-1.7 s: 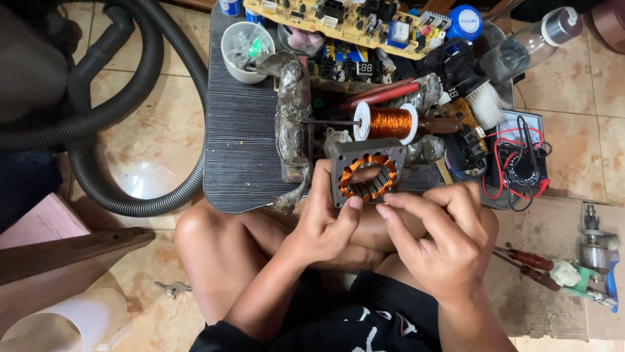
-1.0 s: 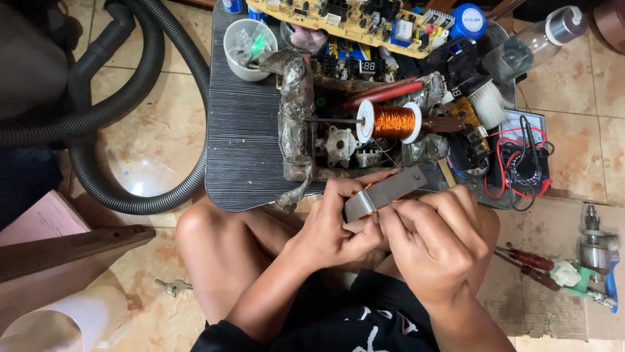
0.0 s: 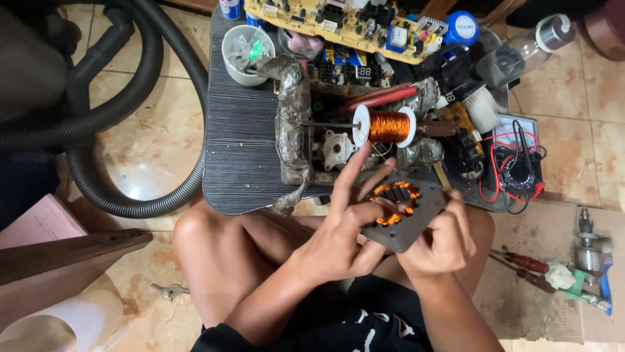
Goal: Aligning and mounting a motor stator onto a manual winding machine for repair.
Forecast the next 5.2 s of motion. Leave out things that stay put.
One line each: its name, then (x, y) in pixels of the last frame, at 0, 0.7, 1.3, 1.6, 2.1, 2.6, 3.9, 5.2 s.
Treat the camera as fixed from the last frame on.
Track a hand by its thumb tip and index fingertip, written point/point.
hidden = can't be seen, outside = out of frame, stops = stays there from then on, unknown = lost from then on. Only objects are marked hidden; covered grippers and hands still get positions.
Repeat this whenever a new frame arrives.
square metal motor stator with copper windings: (401, 210) (392, 207) (391, 214) (390, 212) (389, 214) (384, 210) (365, 202) (355, 184)
left hand: (391, 228)/(384, 213) (393, 205)/(375, 194) (358, 212)/(382, 177) (362, 208)/(379, 174) (359, 213)/(385, 175) (365, 198)/(382, 169) (353, 179)/(375, 172) (331, 157)/(369, 163)
right hand: (402, 200)/(416, 217) (377, 186)/(405, 176) (380, 194)/(413, 186) (380, 193)/(422, 188) (378, 195)/(429, 190) (377, 188)/(415, 181) (393, 198)/(390, 172) (375, 186)/(388, 144)

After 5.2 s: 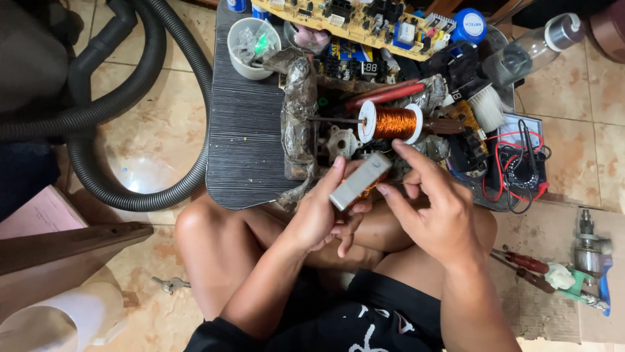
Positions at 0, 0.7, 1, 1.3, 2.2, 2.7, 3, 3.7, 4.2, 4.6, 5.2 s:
square metal motor stator with copper windings: (360, 182) (370, 180) (373, 171) (365, 165) (351, 158) (371, 187) (385, 205) (362, 195) (354, 185) (355, 176) (374, 175)
left hand: (337, 155)/(374, 162) (364, 214)/(366, 196) (365, 203)/(361, 177) (351, 189)/(351, 157) (350, 189)/(344, 156) (359, 190)/(344, 174) (363, 204)/(362, 195) (376, 205)/(355, 177) (360, 199)/(347, 168) (356, 189)/(347, 169) (366, 193)/(353, 176)
right hand: (381, 185)/(396, 143) (382, 202)/(407, 165) (375, 192)/(391, 188) (378, 191)/(388, 194) (382, 187)/(389, 184) (391, 178)/(405, 201) (386, 196)/(444, 222) (390, 200)/(446, 190) (376, 203)/(430, 202) (369, 184)/(382, 194) (382, 197)/(371, 197)

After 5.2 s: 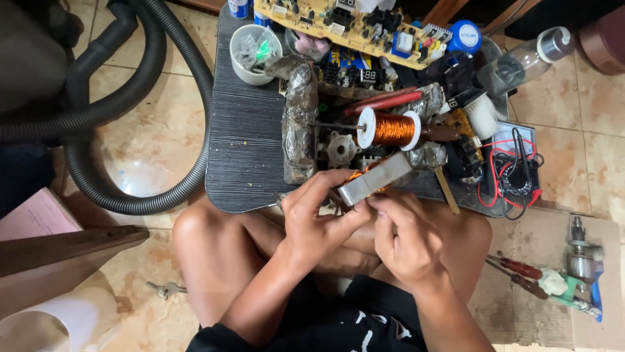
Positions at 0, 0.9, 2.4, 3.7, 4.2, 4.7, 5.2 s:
square metal motor stator with copper windings: (374, 178) (396, 208) (378, 218) (363, 198) (378, 204) (383, 201) (378, 201)
left hand: (366, 195)/(354, 179) (375, 213)/(367, 199) (359, 206)/(369, 213) (344, 178)/(365, 194) (352, 189)/(369, 200) (357, 192)/(370, 200) (348, 182)/(364, 209)
right hand: (382, 199)/(371, 199) (392, 201)/(436, 216) (374, 200)/(387, 184) (380, 180)/(383, 182) (387, 187)/(411, 211) (373, 189)/(421, 210) (389, 196)/(398, 206)

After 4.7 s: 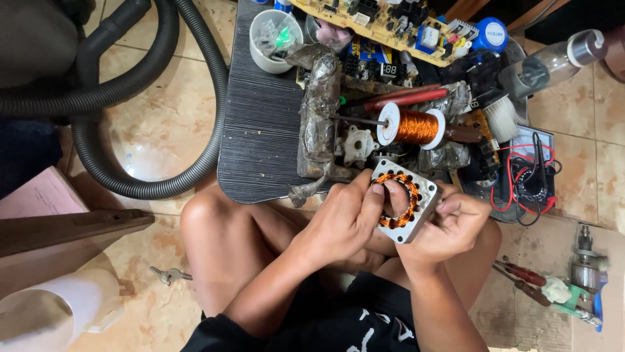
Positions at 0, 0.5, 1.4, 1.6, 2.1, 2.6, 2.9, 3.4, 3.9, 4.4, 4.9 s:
square metal motor stator with copper windings: (400, 200) (395, 200) (399, 204) (400, 204) (398, 202) (395, 201) (396, 202) (370, 181) (364, 178) (376, 186) (397, 168)
left hand: (376, 189)/(386, 198) (368, 179)/(381, 207) (376, 176)/(392, 206) (373, 181)/(390, 208) (367, 182)/(381, 210) (366, 180)/(378, 212) (371, 181)/(382, 212) (357, 168)/(380, 201) (350, 164)/(369, 196) (359, 176)/(371, 208) (393, 197)/(383, 190)
right hand: (390, 187)/(438, 212) (406, 195)/(414, 206) (389, 195)/(388, 193) (392, 196)/(386, 191) (389, 193)/(376, 186) (383, 191)/(376, 184) (384, 194)/(383, 186) (396, 186)/(411, 177) (398, 180)/(412, 152) (383, 188)/(387, 151) (422, 165)/(409, 168)

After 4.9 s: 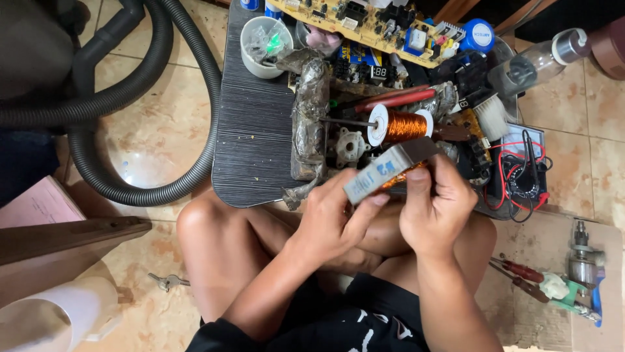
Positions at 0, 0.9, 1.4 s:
square metal motor stator with copper windings: (390, 169) (373, 167) (388, 187)
left hand: (387, 198)/(377, 191) (352, 195)/(355, 163) (355, 207)/(365, 160)
right hand: (414, 166)/(402, 169) (387, 188)/(411, 147) (394, 196)/(411, 157)

